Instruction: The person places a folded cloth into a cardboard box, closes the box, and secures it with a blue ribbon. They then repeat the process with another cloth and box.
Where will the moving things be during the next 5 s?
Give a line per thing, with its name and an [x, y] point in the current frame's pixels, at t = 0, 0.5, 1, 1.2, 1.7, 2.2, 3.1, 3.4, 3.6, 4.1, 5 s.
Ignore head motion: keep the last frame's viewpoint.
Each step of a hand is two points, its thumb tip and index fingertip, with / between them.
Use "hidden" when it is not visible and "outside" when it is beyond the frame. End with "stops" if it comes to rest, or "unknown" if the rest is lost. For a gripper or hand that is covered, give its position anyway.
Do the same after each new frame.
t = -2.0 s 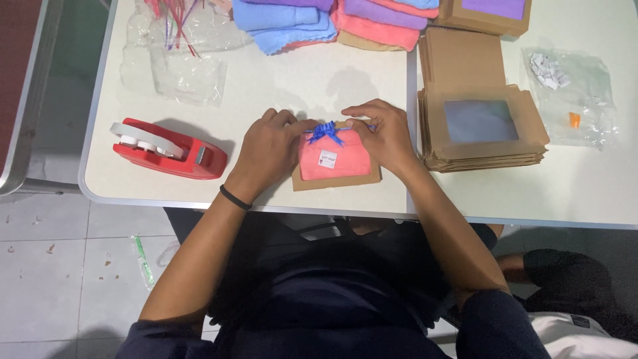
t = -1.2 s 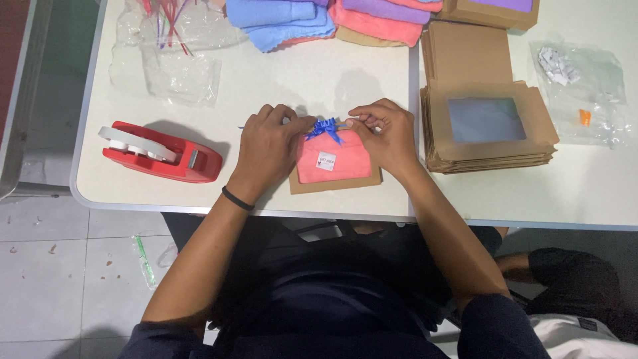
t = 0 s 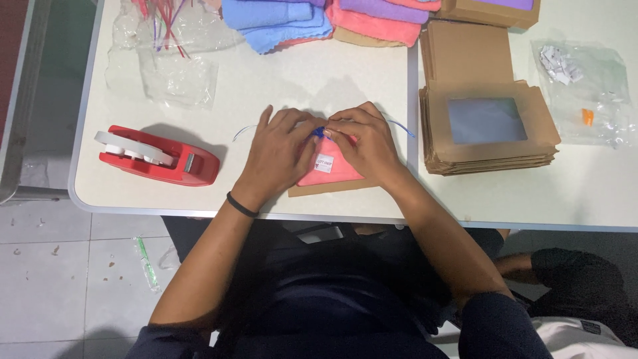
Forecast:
left hand: [316, 138]/[326, 125] [320, 131]/[323, 123] [315, 132]/[325, 114] [314, 134]/[320, 113] [300, 146]/[306, 117] [305, 134]/[314, 131] [278, 130]/[281, 129] [274, 129]/[273, 126] [297, 139]/[308, 136] [312, 141]/[319, 130] [318, 132]/[321, 126]
right hand: [329, 130]/[321, 125] [347, 131]/[339, 125] [347, 128]/[341, 120] [344, 135]/[329, 115] [337, 147]/[339, 119] [334, 148]/[331, 131] [330, 150]/[324, 135] [328, 149]/[322, 134] [329, 150]/[323, 134] [330, 148]/[324, 134] [333, 146]/[344, 127]

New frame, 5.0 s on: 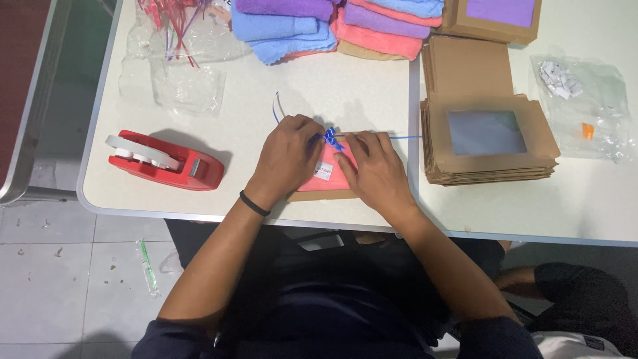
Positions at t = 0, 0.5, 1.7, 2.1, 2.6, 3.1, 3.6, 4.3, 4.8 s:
right hand: [335, 154]/[346, 136] [336, 154]/[344, 136] [337, 157]/[332, 141] [337, 157]/[332, 141] [336, 153]/[339, 132] [337, 153]/[340, 130] [339, 152]/[344, 125] [351, 152]/[360, 134] [366, 137]/[375, 127]

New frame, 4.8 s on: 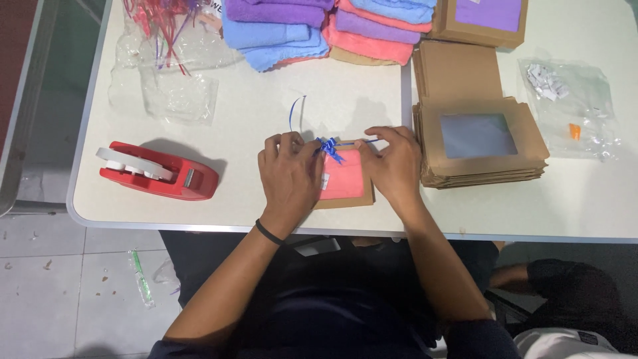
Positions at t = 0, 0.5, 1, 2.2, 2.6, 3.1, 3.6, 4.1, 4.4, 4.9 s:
blue ribbon bow: [329, 147] [328, 148] [328, 153] [331, 156] [334, 156] [334, 155] [336, 153] [339, 152] stops
left hand: [321, 153]/[319, 148] [320, 154]/[319, 147] [320, 163]/[318, 152] [300, 152]/[298, 145] [287, 155]/[279, 156] [272, 154]/[266, 140] [274, 153]/[272, 141] [280, 147]/[270, 148] [283, 145]/[284, 140] [289, 149]/[287, 139]
right hand: [361, 143]/[369, 133] [362, 147]/[376, 142] [358, 154]/[364, 138] [350, 163]/[343, 147] [353, 162]/[348, 145] [351, 162]/[347, 145] [352, 163]/[347, 147] [356, 161]/[352, 144] stops

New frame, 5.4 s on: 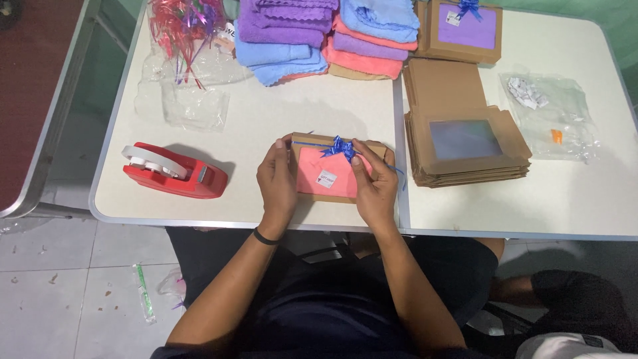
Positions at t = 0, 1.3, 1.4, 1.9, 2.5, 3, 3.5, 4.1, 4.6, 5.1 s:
cardboard window box with pink cloth: [334, 170] [325, 168] [324, 168] [321, 177] [319, 176] [319, 175] [319, 178] [324, 169] [329, 169] [330, 172]
blue ribbon bow: [342, 148] [327, 148] [326, 149] [319, 160] [313, 154] [317, 155] [319, 157] [323, 151] [328, 153] [330, 156]
left hand: [280, 139]/[296, 135] [284, 144]/[294, 141] [283, 144]/[294, 138] [276, 140]/[293, 135] [274, 140]/[290, 141] [271, 138]/[288, 136] [271, 143]/[288, 138] [270, 147]/[284, 139] [273, 148]/[289, 142] [275, 154]/[291, 146]
right hand: [352, 159]/[351, 142] [380, 141]/[396, 140] [379, 144]/[390, 137] [362, 158]/[372, 128] [374, 149]/[373, 154] [368, 160]/[349, 147] [372, 165]/[354, 150] [381, 152]/[388, 148] [386, 152]/[388, 141] [385, 158]/[391, 142]

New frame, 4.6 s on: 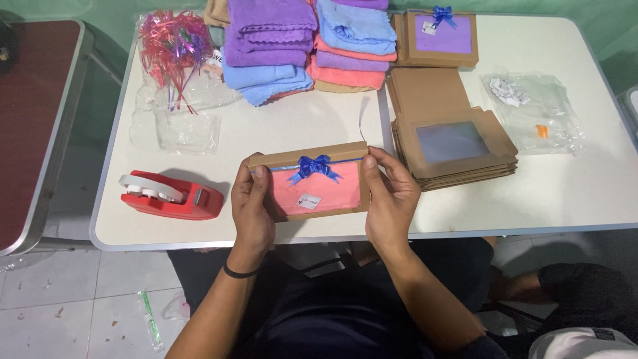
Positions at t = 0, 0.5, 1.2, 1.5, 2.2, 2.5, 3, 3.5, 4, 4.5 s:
cardboard window box with pink cloth: [316, 182] [318, 185] [312, 187] [314, 188] [325, 197] [324, 197] [324, 198] [320, 173] [319, 162] [315, 156]
blue ribbon bow: [314, 167] [317, 169] [314, 170] [318, 167] [324, 173] [324, 172] [323, 173] [329, 161] [324, 170] [323, 182]
left hand: [260, 166]/[276, 159] [263, 172]/[279, 162] [259, 166]/[279, 163] [268, 156]/[284, 157] [290, 173]/[293, 187] [291, 173]/[293, 189] [285, 177]/[288, 193] [286, 155]/[289, 148] [281, 168]/[289, 150] [287, 187]/[298, 177]
right hand: [370, 161]/[372, 150] [369, 167]/[374, 151] [366, 164]/[354, 157] [369, 167]/[357, 161] [360, 170]/[354, 184] [358, 167]/[352, 183] [357, 167]/[351, 183] [370, 160]/[360, 154] [363, 167]/[357, 149] [350, 177]/[339, 166]

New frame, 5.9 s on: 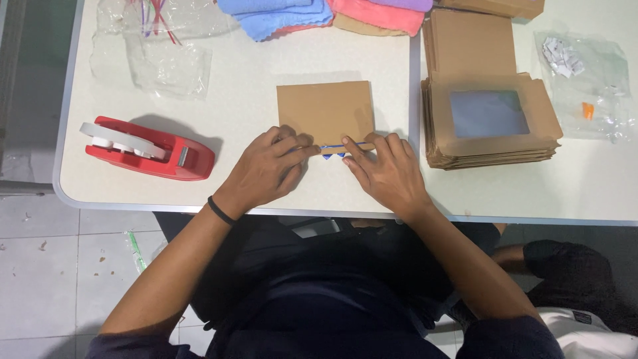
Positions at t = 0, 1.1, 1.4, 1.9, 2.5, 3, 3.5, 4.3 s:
left hand: [304, 158]/[319, 153] [314, 159]/[323, 153] [316, 155]/[323, 149] [312, 157]/[322, 149] [313, 158]/[306, 122] [267, 148]/[266, 146] [300, 142]/[300, 138] [305, 151]/[313, 141]

